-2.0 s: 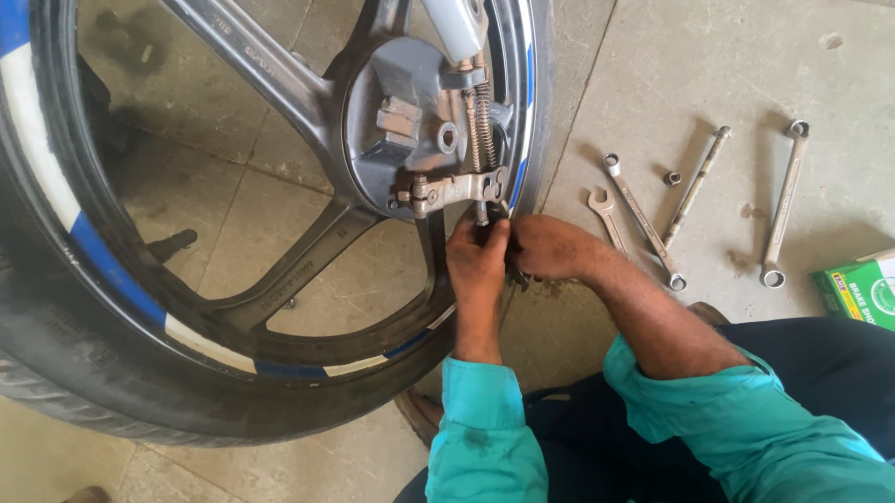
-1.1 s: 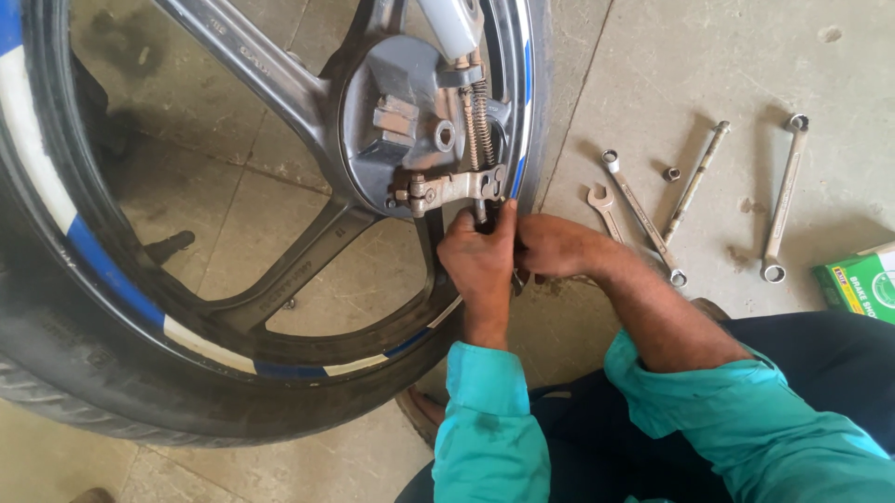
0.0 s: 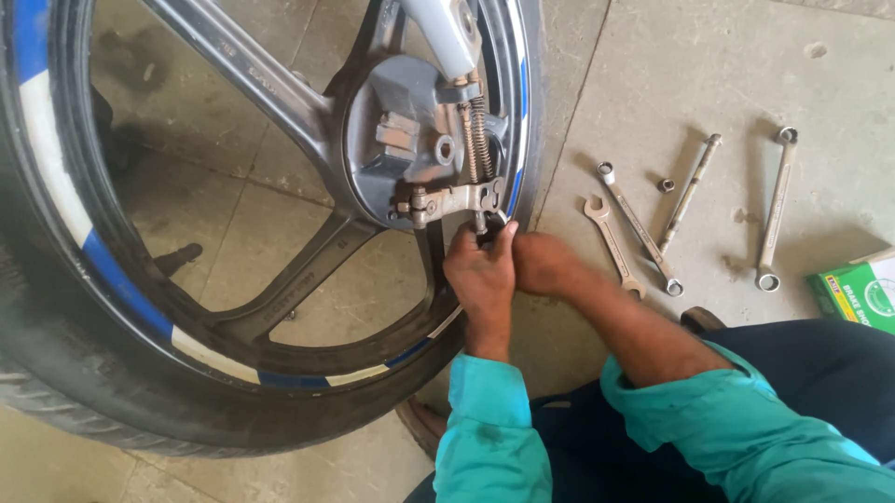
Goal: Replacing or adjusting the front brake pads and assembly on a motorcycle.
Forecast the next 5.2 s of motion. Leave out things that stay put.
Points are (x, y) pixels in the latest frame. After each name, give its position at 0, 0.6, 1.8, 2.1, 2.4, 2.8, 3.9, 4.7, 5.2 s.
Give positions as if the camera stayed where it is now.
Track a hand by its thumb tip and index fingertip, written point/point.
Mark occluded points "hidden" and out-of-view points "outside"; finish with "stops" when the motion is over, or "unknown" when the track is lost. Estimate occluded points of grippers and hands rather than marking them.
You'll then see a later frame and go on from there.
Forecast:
small open-ended steel spanner: (501, 224) (502, 227) (501, 251) (499, 220) (499, 235) (501, 261) (505, 247) (498, 260) (494, 223)
left hand: (514, 221)/(494, 225) (506, 216)/(490, 223) (491, 232)/(485, 217) (517, 222)/(485, 222) (501, 220)/(492, 222) (486, 225)/(496, 221) (494, 224)/(492, 226) (511, 235)/(485, 220) (512, 225)/(482, 233)
right hand: (506, 266)/(513, 259) (506, 277)/(497, 259) (502, 303)/(499, 288) (488, 276)/(489, 254) (506, 273)/(513, 262) (523, 305)/(502, 294) (512, 284)/(503, 262) (500, 296)/(488, 290) (492, 279)/(496, 267)

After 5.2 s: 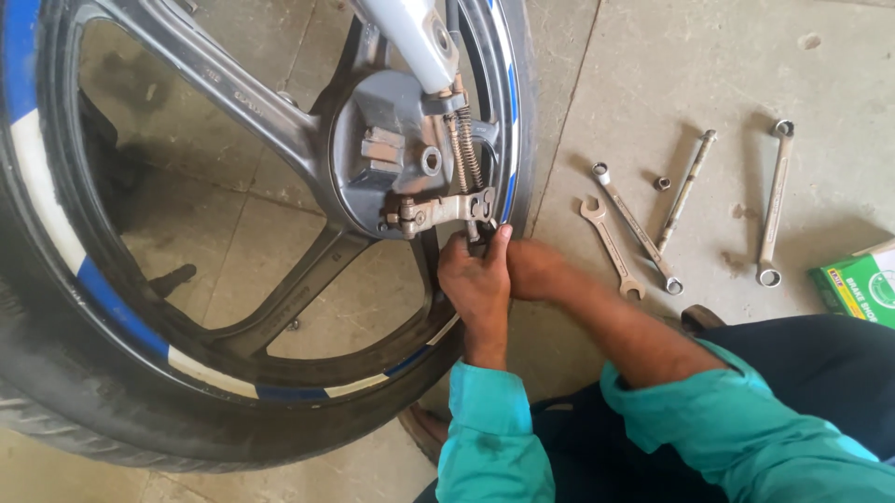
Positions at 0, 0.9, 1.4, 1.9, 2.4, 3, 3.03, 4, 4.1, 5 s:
small open-ended steel spanner: (494, 226) (497, 254) (500, 271) (494, 260) (498, 258) (505, 262) (506, 263) (491, 263) (491, 262) (507, 270)
left hand: (509, 227)/(480, 236) (507, 223)/(479, 231) (486, 227)/(493, 231) (481, 226)/(496, 223) (480, 234)/(478, 216) (505, 227)/(490, 230) (503, 228)/(491, 230) (484, 232)/(490, 221) (485, 232)/(489, 221) (500, 229)/(492, 224)
right hand: (493, 281)/(497, 269) (505, 285)/(502, 273) (510, 295)/(511, 294) (505, 298)/(489, 300) (510, 298)/(503, 283) (508, 285)/(515, 281) (509, 288)/(515, 281) (506, 301)/(497, 294) (506, 301)/(501, 296) (498, 288)/(488, 291)

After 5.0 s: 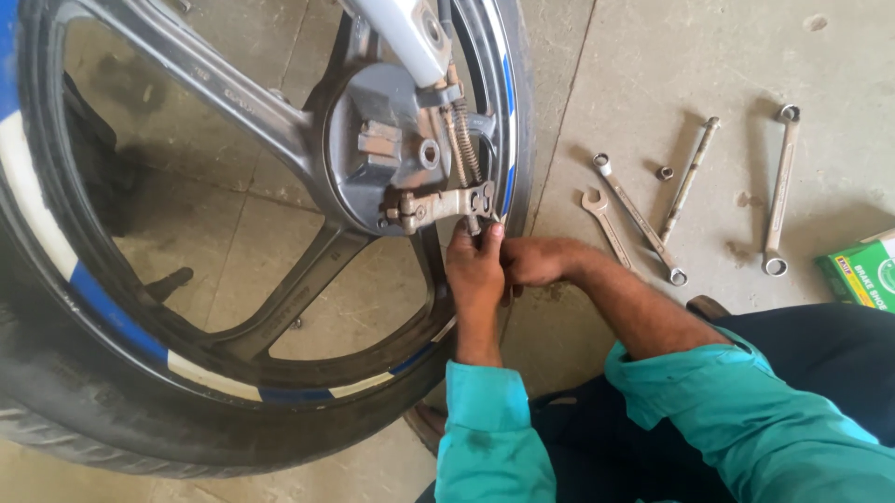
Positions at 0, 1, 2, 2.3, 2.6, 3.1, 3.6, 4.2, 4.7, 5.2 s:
small open-ended steel spanner: (508, 265) (501, 260) (495, 228) (501, 248) (503, 258) (522, 266) (531, 240) (537, 198) (538, 197) (544, 194)
left hand: (499, 225)/(490, 220) (480, 228)/(487, 214) (510, 225)/(478, 229) (487, 229)/(492, 230) (476, 231)/(492, 218) (490, 226)/(481, 214) (481, 230)/(489, 220) (480, 233)/(491, 239) (475, 232)/(495, 226) (472, 231)/(494, 234)
right hand: (498, 284)/(488, 287) (516, 284)/(514, 287) (485, 286)/(479, 267) (509, 282)/(504, 268) (517, 292)/(512, 292) (536, 297)/(540, 292) (540, 263)/(552, 268) (540, 227)/(546, 236) stops

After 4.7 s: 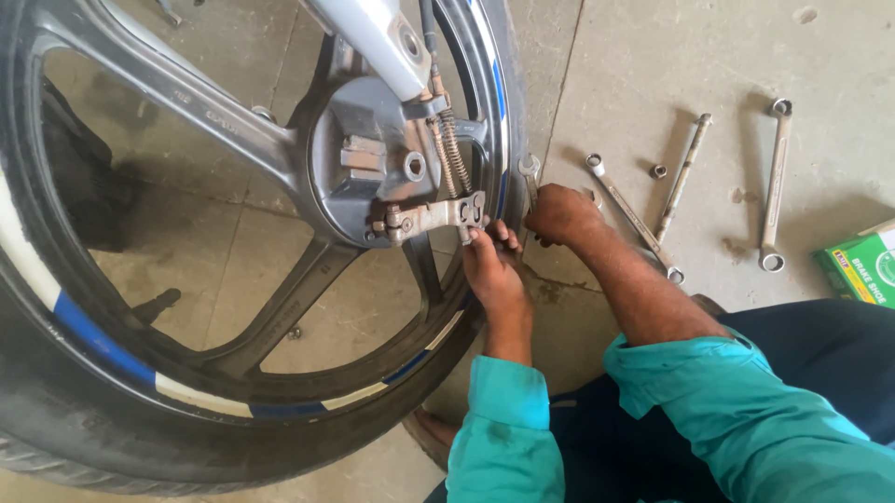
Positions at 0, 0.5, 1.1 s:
left hand: (469, 231)/(489, 224) (466, 229)/(488, 232) (414, 260)/(392, 244)
right hand: (534, 221)/(540, 230) (539, 218)/(546, 227) (482, 195)/(495, 146)

